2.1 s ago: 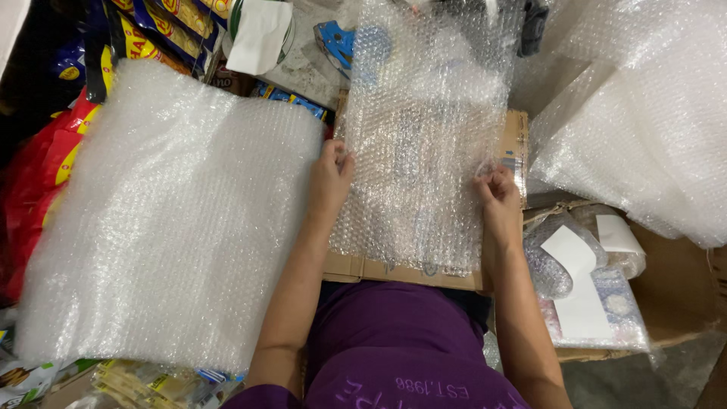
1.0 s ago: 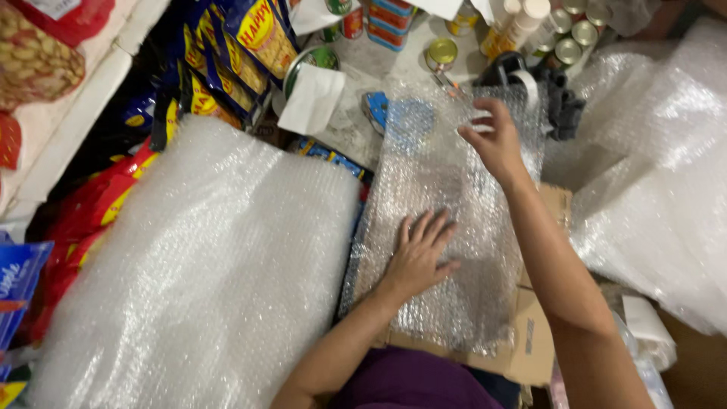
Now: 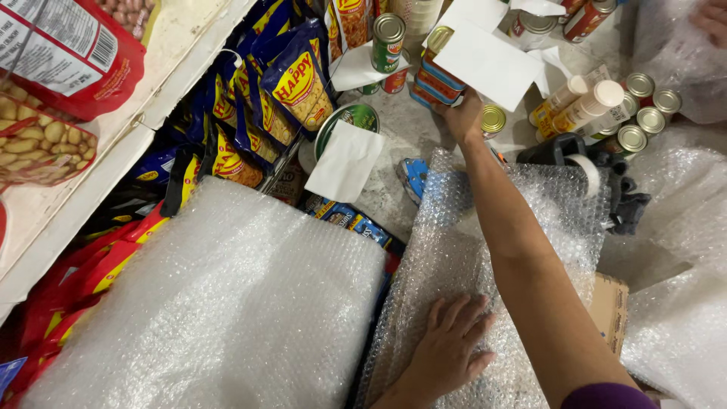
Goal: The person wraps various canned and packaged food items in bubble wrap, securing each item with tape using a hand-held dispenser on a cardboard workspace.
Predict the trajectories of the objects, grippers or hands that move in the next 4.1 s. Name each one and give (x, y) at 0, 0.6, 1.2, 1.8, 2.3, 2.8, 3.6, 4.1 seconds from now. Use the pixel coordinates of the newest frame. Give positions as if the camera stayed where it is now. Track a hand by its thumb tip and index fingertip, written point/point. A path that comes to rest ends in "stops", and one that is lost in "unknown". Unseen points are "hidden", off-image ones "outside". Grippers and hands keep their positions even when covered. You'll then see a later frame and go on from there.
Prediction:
clear bubble wrap sheet: (477, 295) (499, 332) stops
stack of three orange and blue cans: (438, 77) (484, 195) (499, 407) (532, 405) (521, 391) (521, 391) (520, 382) (485, 349)
white paper slip: (488, 64) (606, 234) outside outside outside outside outside outside
left hand: (494, 357)/(489, 315) (490, 372)/(460, 326) outside/(513, 384) outside/(523, 389) outside outside outside/(548, 384) (482, 350)/(468, 298)
right hand: (434, 106)/(453, 84) (494, 226)/(507, 204) outside/(581, 384) outside outside outside (511, 397)/(521, 361) (516, 383)/(517, 346)

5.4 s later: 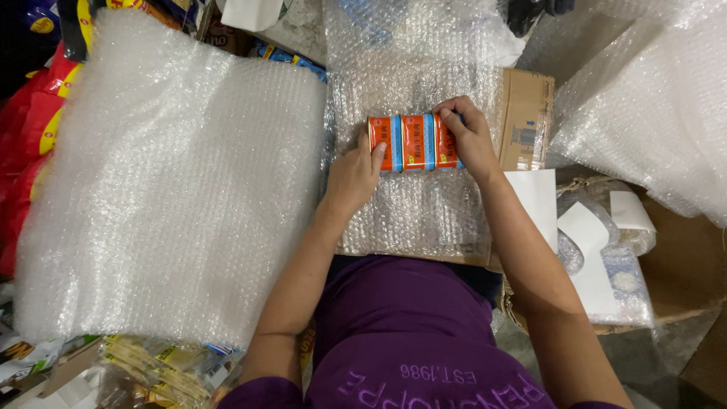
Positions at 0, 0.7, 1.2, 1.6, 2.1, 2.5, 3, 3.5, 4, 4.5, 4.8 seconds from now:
clear bubble wrap sheet: (413, 108) (413, 108) (413, 108) (413, 108) (413, 108) (413, 108) (415, 116) (423, 109) (427, 104) (421, 101) (419, 126)
stack of three orange and blue cans: (415, 142) (412, 141) (409, 145) (414, 146) (414, 147) (416, 147) (422, 146) (422, 146) (424, 147) (422, 146) (425, 175)
left hand: (380, 145)/(368, 138) (412, 209)/(420, 163) (392, 257)/(410, 217) (383, 193)/(365, 158) (384, 200)/(367, 159) (387, 257)/(394, 218) (397, 255)/(395, 215) (400, 181)/(399, 174) (409, 134)/(388, 129) (405, 177)/(426, 108) (402, 214)/(417, 140)
right hand: (443, 112)/(439, 115) (444, 114)/(439, 116) (412, 172)/(419, 110) (440, 175)/(434, 109) (441, 181)/(434, 116) (442, 192)/(442, 128) (425, 233)/(420, 214) (490, 184)/(494, 184) (429, 186)/(435, 126) (432, 175)/(432, 106) (442, 206)/(426, 142)

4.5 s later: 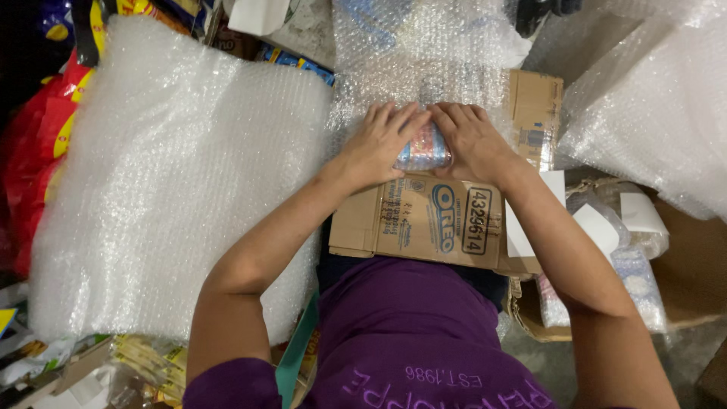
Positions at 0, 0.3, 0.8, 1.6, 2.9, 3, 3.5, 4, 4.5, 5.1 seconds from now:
clear bubble wrap sheet: (420, 100) (418, 124) (414, 121) (419, 124) (425, 134) (422, 135) (421, 145) (425, 119) (423, 122) (430, 122)
stack of three orange and blue cans: (423, 145) (426, 174) (422, 141) (414, 140) (417, 144) (418, 146) (419, 156) (423, 130) (423, 125) (424, 132)
left hand: (407, 176)/(426, 108) (403, 214)/(418, 140) (401, 135)/(387, 137) (388, 101)/(368, 58) (388, 133)/(408, 116) (397, 148)/(405, 124) (414, 143)/(401, 116) (414, 135)/(389, 78) (412, 132)/(388, 85) (419, 143)/(394, 90)
right hand: (434, 174)/(432, 105) (443, 204)/(426, 141) (437, 134)/(432, 108) (422, 113)/(418, 107) (443, 137)/(440, 108) (444, 147)/(442, 115) (446, 155)/(446, 118) outside (549, 22)/(552, 38) (435, 118)/(446, 139)

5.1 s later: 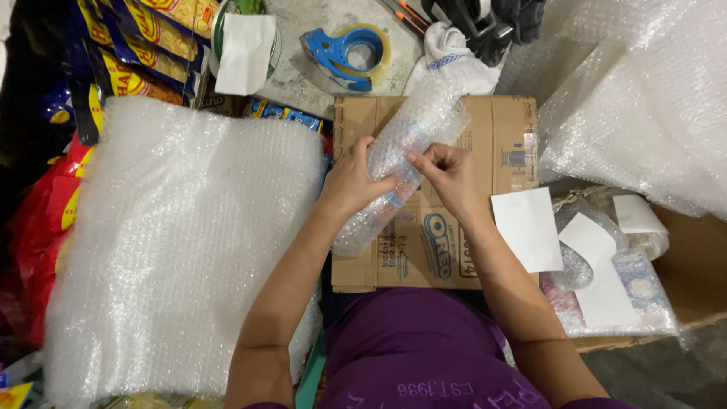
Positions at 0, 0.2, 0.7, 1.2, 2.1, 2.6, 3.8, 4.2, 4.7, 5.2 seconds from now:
clear bubble wrap sheet: (402, 165) (402, 168) (391, 162) (453, 135) (404, 175) (400, 183) (391, 163) (378, 183) (412, 166) (401, 159)
stack of three orange and blue cans: (402, 170) (401, 174) (392, 171) (439, 153) (405, 186) hidden hidden hidden hidden hidden
blue hand-held tape dispenser: (348, 55) (348, 55) (348, 55) (348, 55) (348, 55) (348, 55) (436, 56) (461, 208) (457, 241) (457, 168)
left hand: (398, 182)/(369, 135) (394, 182)/(366, 137) (385, 175)/(359, 137) (415, 205)/(376, 132) (393, 183)/(399, 146) (391, 189)/(398, 182) (393, 182)/(361, 127) (385, 181)/(375, 127) (403, 180)/(413, 163) (391, 164)/(396, 128)
right hand: (409, 157)/(423, 174) (414, 169)/(429, 184) (379, 195)/(384, 154) (434, 190)/(474, 144) (415, 176)/(415, 148) (423, 171)/(414, 177) (488, 56)/(462, 65) (534, 246)/(502, 247) (497, 259)/(482, 253) (452, 188)/(461, 185)

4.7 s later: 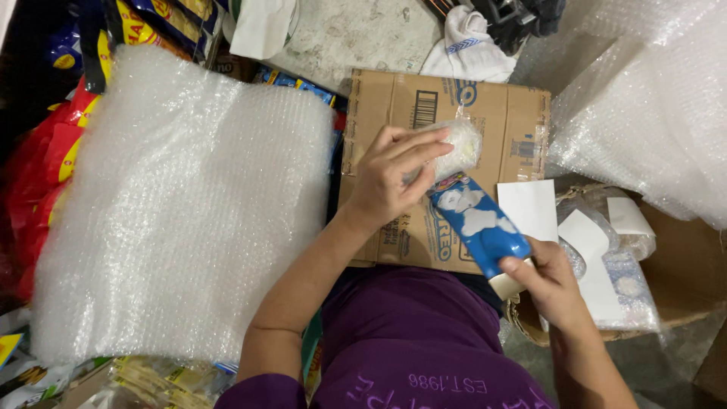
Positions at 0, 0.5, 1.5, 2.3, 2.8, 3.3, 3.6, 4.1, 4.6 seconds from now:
clear bubble wrap sheet: (445, 150) (433, 142) (443, 153) (420, 163) (420, 116) (414, 131) (414, 143) (421, 137) (443, 140)
stack of three orange and blue cans: hidden hidden (431, 160) (423, 165) (421, 128) hidden hidden hidden hidden
blue hand-held tape dispenser: (482, 229) (490, 157) (503, 159) (503, 159) (503, 159) (503, 159) (503, 159) (503, 159) (500, 151)
left hand: (433, 164)/(448, 147) (422, 146)/(434, 110) (425, 220)/(391, 142) (353, 76)/(356, 58) (385, 146)/(389, 93) (401, 134)/(388, 65) (414, 128)/(427, 115) (427, 144)/(432, 114) (437, 153)/(437, 135)
right hand: (514, 252)/(497, 246) (478, 178)/(483, 177) (445, 187)/(479, 143) (411, 182)/(451, 129) (452, 154)/(456, 107) (428, 139)/(444, 93) (426, 123)/(439, 114) (436, 119)/(446, 94) (454, 190)/(485, 176)

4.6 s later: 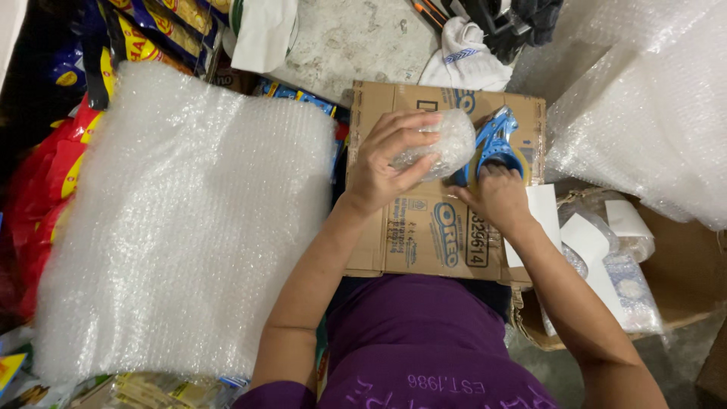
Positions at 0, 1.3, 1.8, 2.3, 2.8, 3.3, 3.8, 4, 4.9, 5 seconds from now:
clear bubble wrap sheet: (438, 144) (427, 129) (446, 140) (453, 130) (432, 151) (411, 151) (396, 167) (388, 156) (401, 203) (409, 191)
blue hand-held tape dispenser: (495, 152) (476, 235) (455, 270) (464, 204) (446, 236) (475, 94) (462, 89) stops
left hand: (433, 157)/(433, 140) (420, 130)/(414, 127) (425, 163)/(431, 155) (428, 163)/(382, 109) (393, 158)/(413, 146) (379, 164)/(371, 129) (386, 176)/(390, 135) (373, 177)/(383, 118) (400, 148)/(387, 177) (411, 166)/(396, 188)
right hand: (452, 192)/(482, 177) (504, 277)/(491, 268) (458, 283)/(463, 289) (512, 265)/(494, 251) (430, 283)/(463, 280) (457, 140)/(471, 119) (394, 130)/(399, 129) (408, 123)/(400, 112) (400, 215)/(423, 170) (418, 194)/(446, 162)

